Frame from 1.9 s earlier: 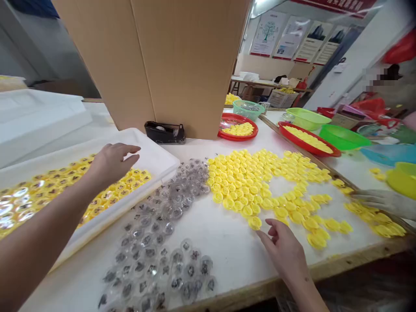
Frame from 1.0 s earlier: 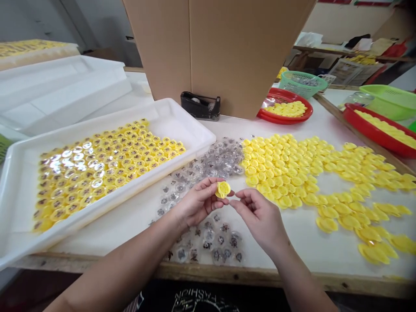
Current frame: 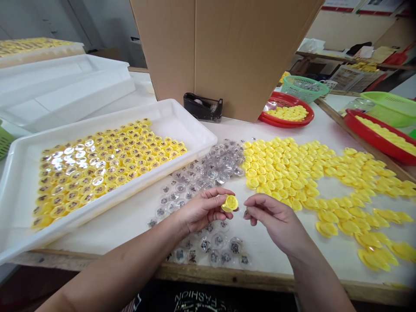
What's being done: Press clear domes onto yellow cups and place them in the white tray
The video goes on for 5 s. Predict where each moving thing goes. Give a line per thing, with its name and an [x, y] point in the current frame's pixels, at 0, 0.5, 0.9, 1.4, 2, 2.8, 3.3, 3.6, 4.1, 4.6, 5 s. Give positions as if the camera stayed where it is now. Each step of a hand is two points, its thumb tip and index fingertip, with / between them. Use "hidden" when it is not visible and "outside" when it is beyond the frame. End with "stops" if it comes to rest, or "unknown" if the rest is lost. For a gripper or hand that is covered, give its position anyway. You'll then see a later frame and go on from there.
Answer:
yellow plastic cup: [230, 204] [234, 212] [237, 215] [238, 219] [235, 214] [166, 127] hidden hidden hidden hidden hidden
clear dome with dark print: [247, 213] [235, 209] [238, 216] [235, 219] [238, 209] [165, 124] hidden hidden hidden hidden hidden
yellow plastic cup: hidden hidden hidden hidden hidden hidden [323, 226] [323, 226] [244, 215] [215, 187] [218, 191]
clear dome with dark print: hidden hidden hidden hidden hidden hidden hidden hidden hidden [227, 224] [235, 224]
left hand: [229, 198]/[232, 195] [232, 198]/[232, 204] [232, 200]/[238, 206] [234, 206]/[233, 211] [238, 221]/[238, 213] [169, 126]/[166, 125] [165, 134]/[165, 130] [184, 129]/[182, 122] [233, 201]/[237, 204] [211, 185]/[213, 181] [214, 190]/[219, 183]
right hand: [250, 208]/[246, 205] [237, 214]/[233, 208] [242, 220]/[236, 211] [242, 220]/[232, 214] [243, 221]/[241, 212] unknown

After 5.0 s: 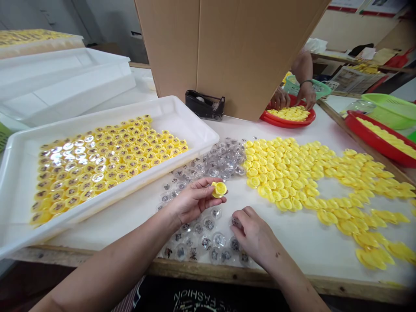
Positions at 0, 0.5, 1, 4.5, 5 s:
clear dome with dark print: [236, 223] [236, 222] [241, 210] hidden hidden
left hand: [216, 188]/[221, 182] [216, 189]/[220, 184] [220, 191]/[223, 188] [161, 124]/[159, 123] [166, 125]/[169, 124]
right hand: [236, 225]/[233, 223] [233, 223]/[232, 220] [239, 216]/[237, 205] unknown

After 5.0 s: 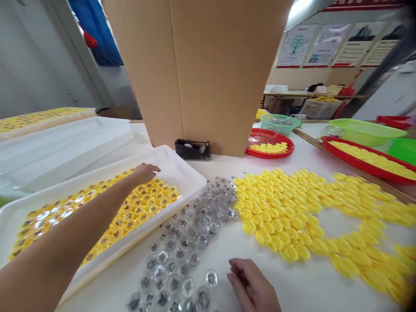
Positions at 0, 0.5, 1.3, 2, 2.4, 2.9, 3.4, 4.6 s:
yellow plastic cup: [249, 227] [262, 240] [206, 256] [210, 258] [210, 262] [213, 270] [210, 277] [207, 276]
clear dome with dark print: hidden hidden [210, 227] [229, 260] [225, 266] [220, 266] [217, 273] [213, 276]
left hand: [156, 173]/[160, 171] [204, 242]/[211, 235] [203, 245]/[211, 246] [207, 250]/[215, 246] [207, 247]/[215, 251] [212, 258]/[217, 257] [209, 262]/[218, 262] [211, 263]/[221, 272]
right hand: [238, 271]/[233, 266] [274, 245]/[261, 237] [217, 231]/[207, 224] [233, 261]/[224, 256] [226, 269]/[218, 254] [217, 275]/[212, 258] [217, 283]/[216, 272] [219, 281]/[212, 268]

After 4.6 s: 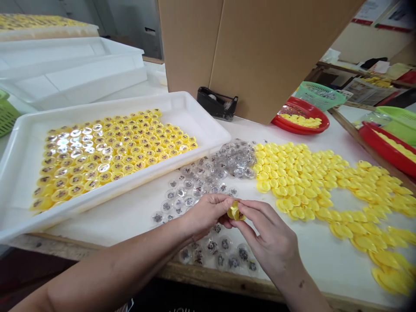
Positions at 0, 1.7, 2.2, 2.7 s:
yellow plastic cup: [234, 211] [224, 166] [167, 118] hidden
clear dome with dark print: [238, 212] [224, 164] hidden hidden
left hand: [242, 201]/[243, 211] [222, 166]/[219, 158] [173, 114]/[170, 114] [174, 106]/[176, 105]

